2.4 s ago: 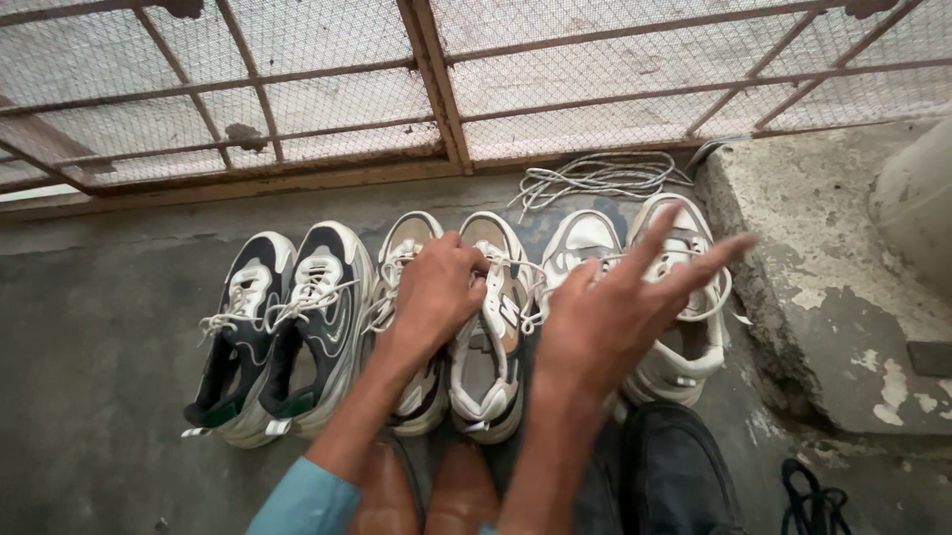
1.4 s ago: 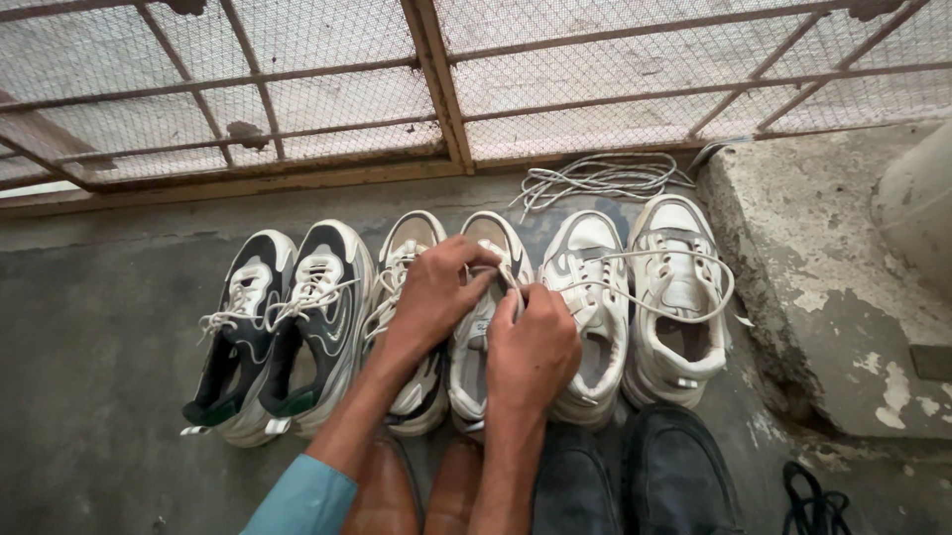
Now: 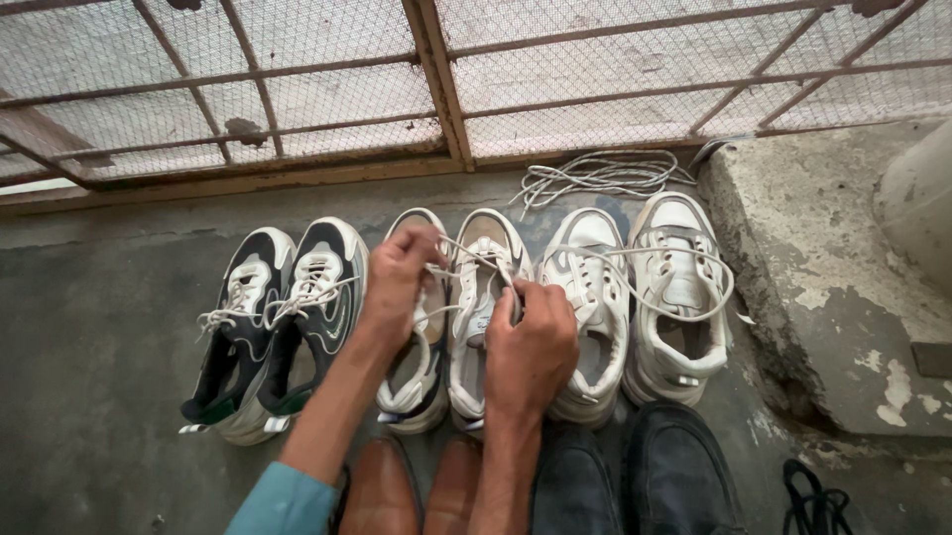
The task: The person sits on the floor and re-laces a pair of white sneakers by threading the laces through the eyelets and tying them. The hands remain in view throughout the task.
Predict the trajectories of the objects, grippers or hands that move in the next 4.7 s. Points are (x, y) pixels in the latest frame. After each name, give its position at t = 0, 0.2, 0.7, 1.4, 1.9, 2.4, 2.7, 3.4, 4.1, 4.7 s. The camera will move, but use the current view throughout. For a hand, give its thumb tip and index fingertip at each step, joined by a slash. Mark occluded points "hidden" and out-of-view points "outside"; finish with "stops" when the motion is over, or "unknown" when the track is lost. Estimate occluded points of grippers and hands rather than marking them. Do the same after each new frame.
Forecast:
white shoelace: (573, 260) (572, 260) (572, 265) (548, 274) (526, 272) (422, 255) (431, 270) (444, 270) (355, 231) (527, 238)
left hand: (437, 229)/(443, 240) (445, 237)/(446, 245) (471, 256)/(460, 253) (487, 270)/(479, 264) (480, 281)/(474, 265) (370, 224)/(390, 227) (413, 237)/(415, 237) (457, 282)/(449, 269) (344, 185)/(358, 199) (528, 257)/(529, 247)
right hand: (508, 296)/(519, 284) (507, 295)/(518, 285) (505, 295)/(518, 285) (502, 291)/(515, 285) (503, 292)/(519, 287) (502, 291)/(518, 287) (504, 291)/(519, 288) (502, 291)/(517, 288) (485, 283)/(512, 265) (532, 221)/(521, 203)

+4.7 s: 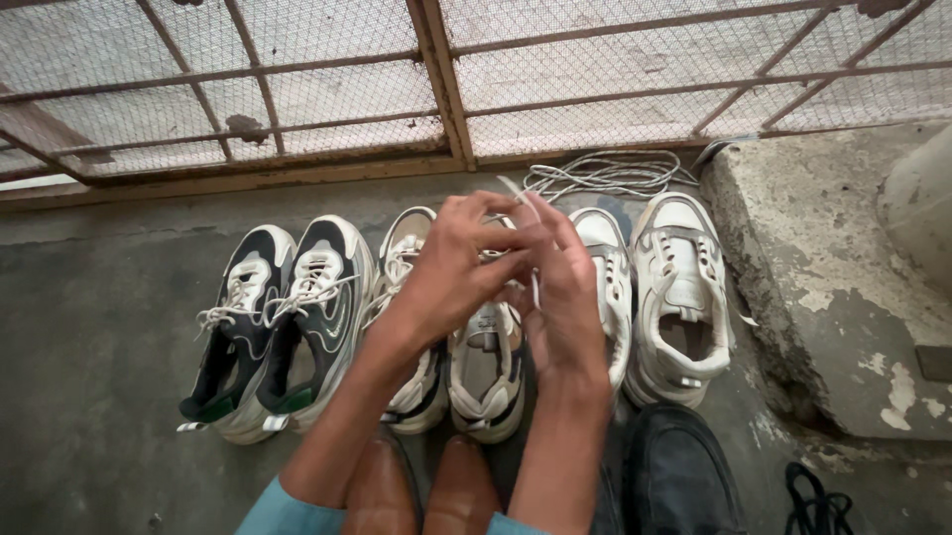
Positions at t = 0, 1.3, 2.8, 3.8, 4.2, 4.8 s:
white shoelace: (530, 238) (543, 261) (515, 259) (485, 247) (471, 246) (478, 246)
left hand: (530, 256)/(531, 246) (470, 261)/(465, 259) (458, 246)/(459, 243) (438, 241)/(445, 241) stops
right hand: (535, 221)/(523, 202) (458, 299)/(487, 290) (465, 293)/(483, 290) stops

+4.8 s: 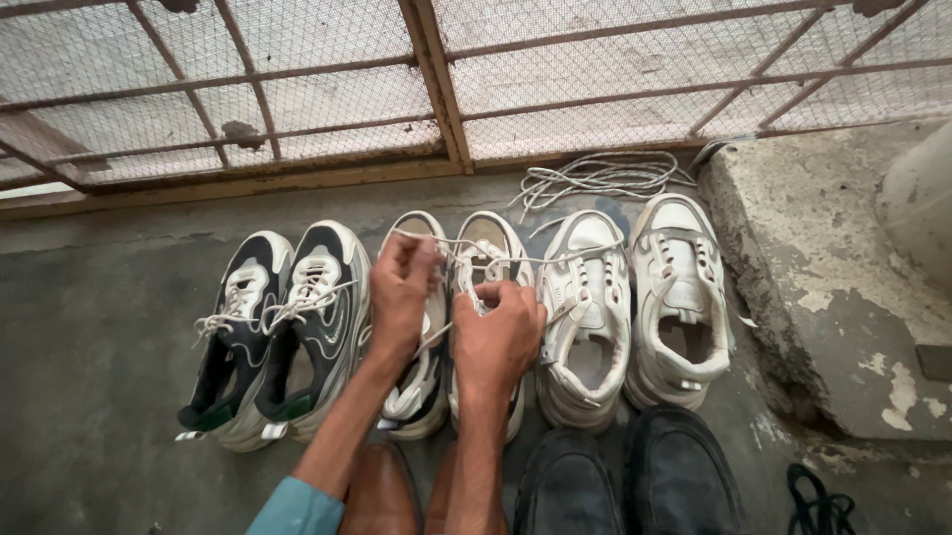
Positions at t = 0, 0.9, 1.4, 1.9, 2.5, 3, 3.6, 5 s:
white shoelace: (476, 250) (475, 250) (473, 251) (463, 247) (454, 246) (441, 237) (425, 230) (429, 227)
left hand: (438, 247)/(437, 249) (446, 249)/(443, 258) (449, 256)/(444, 267) (453, 260)/(447, 266) (449, 246)/(440, 263) (460, 256)/(449, 265) (431, 240)/(429, 253) (489, 278)/(480, 268)
right hand: (464, 297)/(481, 295) (463, 298)/(481, 296) (465, 298)/(481, 296) (464, 298)/(482, 295) (464, 297)/(482, 297) (467, 298)/(484, 296) (467, 298)/(484, 296) (520, 283)/(532, 272)

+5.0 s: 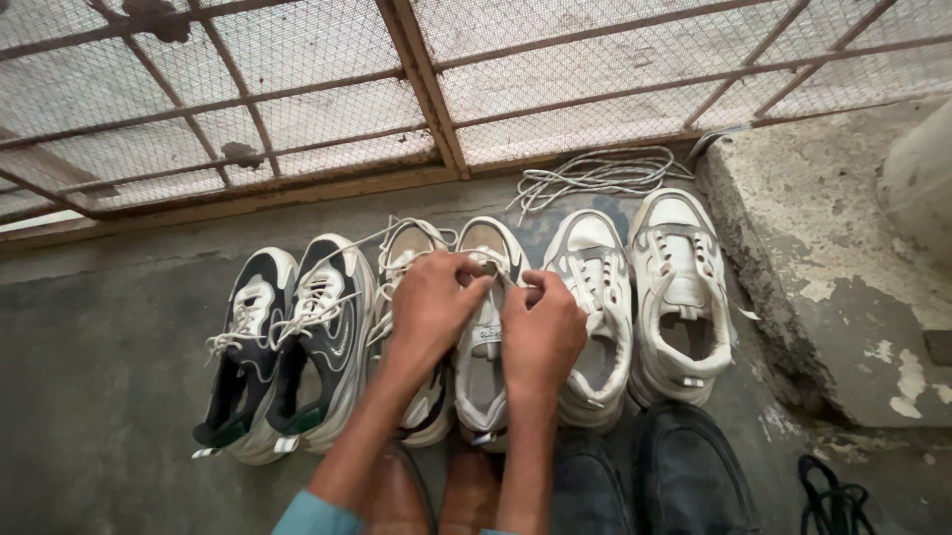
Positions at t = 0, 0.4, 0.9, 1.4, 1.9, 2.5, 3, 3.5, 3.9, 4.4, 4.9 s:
white shoelace: (424, 235) (412, 260) (417, 249) (418, 240) (422, 238) (433, 232) (455, 251) (463, 243) (449, 254) (465, 251) (471, 248)
left hand: (486, 283)/(477, 273) (494, 278)/(484, 278) (499, 271)/(490, 263) (484, 272)/(478, 255) (497, 278)/(488, 271) (492, 271)/(489, 262) (483, 284)/(473, 256) (494, 277)/(492, 266) (465, 264)/(442, 235) (486, 268)/(474, 266) (494, 271)/(488, 266)

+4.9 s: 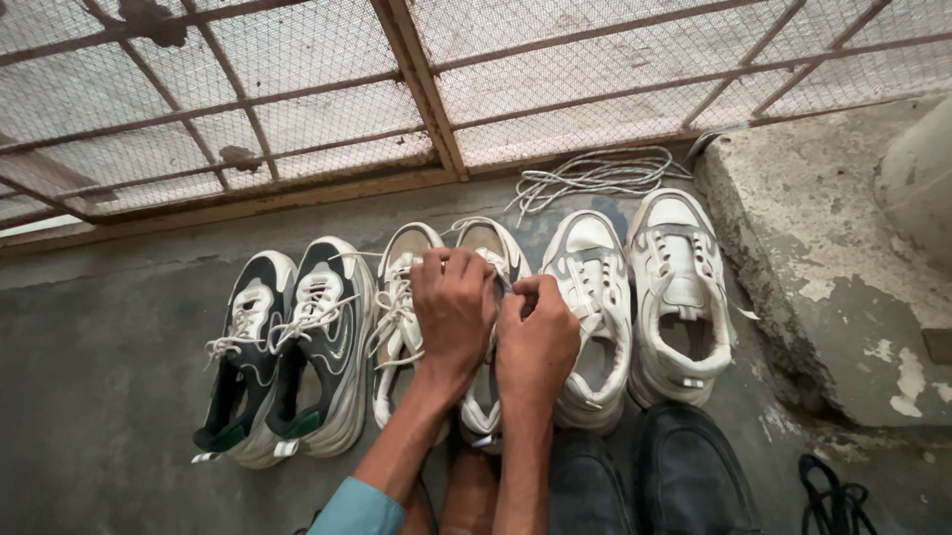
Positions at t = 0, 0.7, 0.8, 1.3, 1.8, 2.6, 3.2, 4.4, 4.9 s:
white shoelace: (469, 250) (477, 254) (472, 265) (476, 256) (467, 250) (460, 255) (469, 265) (451, 303) (649, 252)
left hand: (492, 273)/(485, 268) (488, 277)/(475, 272) (473, 273)/(459, 274) (493, 279)/(481, 265) (491, 280)/(486, 261) (471, 265)/(462, 267) (468, 267)/(458, 266) (428, 200)/(443, 213) (471, 276)/(473, 265)
right hand: (518, 294)/(522, 287) (518, 293)/(521, 286) (518, 294)/(521, 287) (518, 295)/(522, 288) (517, 295)/(523, 288) (517, 296)/(521, 288) (518, 296)/(522, 289) (414, 300)/(425, 269) (612, 225)/(617, 209)

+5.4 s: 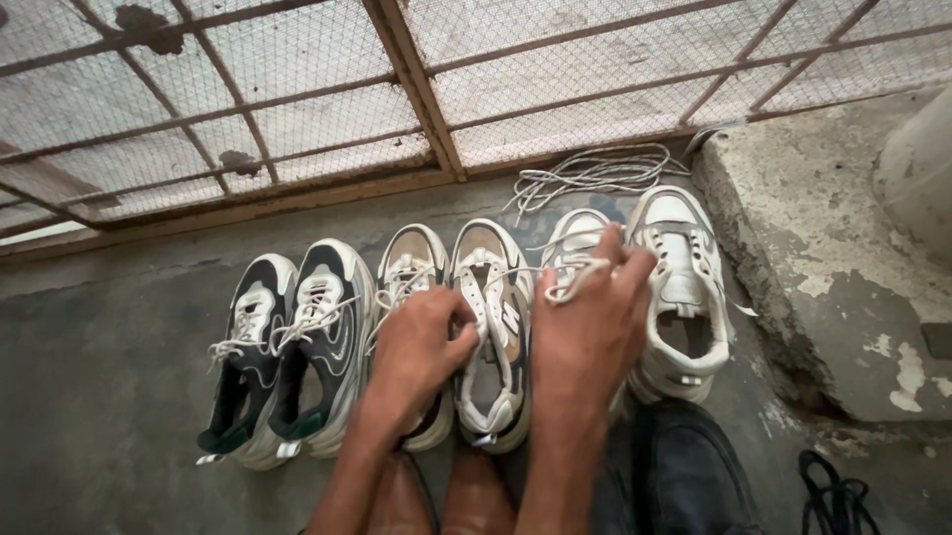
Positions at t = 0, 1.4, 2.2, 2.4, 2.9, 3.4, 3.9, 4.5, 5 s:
white shoelace: (573, 276) (497, 315) (490, 315) (487, 316) (485, 318) (418, 303) (418, 307) (431, 332) (394, 310)
left hand: (470, 329)/(463, 324) (417, 293)/(425, 297) (441, 325)/(431, 316) (439, 323)/(427, 317) (443, 323)/(436, 302) (390, 281)/(411, 294) (438, 314)/(422, 318) (451, 338)/(443, 315) (402, 280)/(413, 296)
right hand: (545, 277)/(618, 234) (458, 346)/(478, 348) (457, 347)/(480, 345) (458, 347)/(480, 345) (459, 346)/(481, 344) (462, 348)/(488, 357) (465, 347)/(490, 298) (462, 344)/(491, 319) (466, 344)/(493, 319)

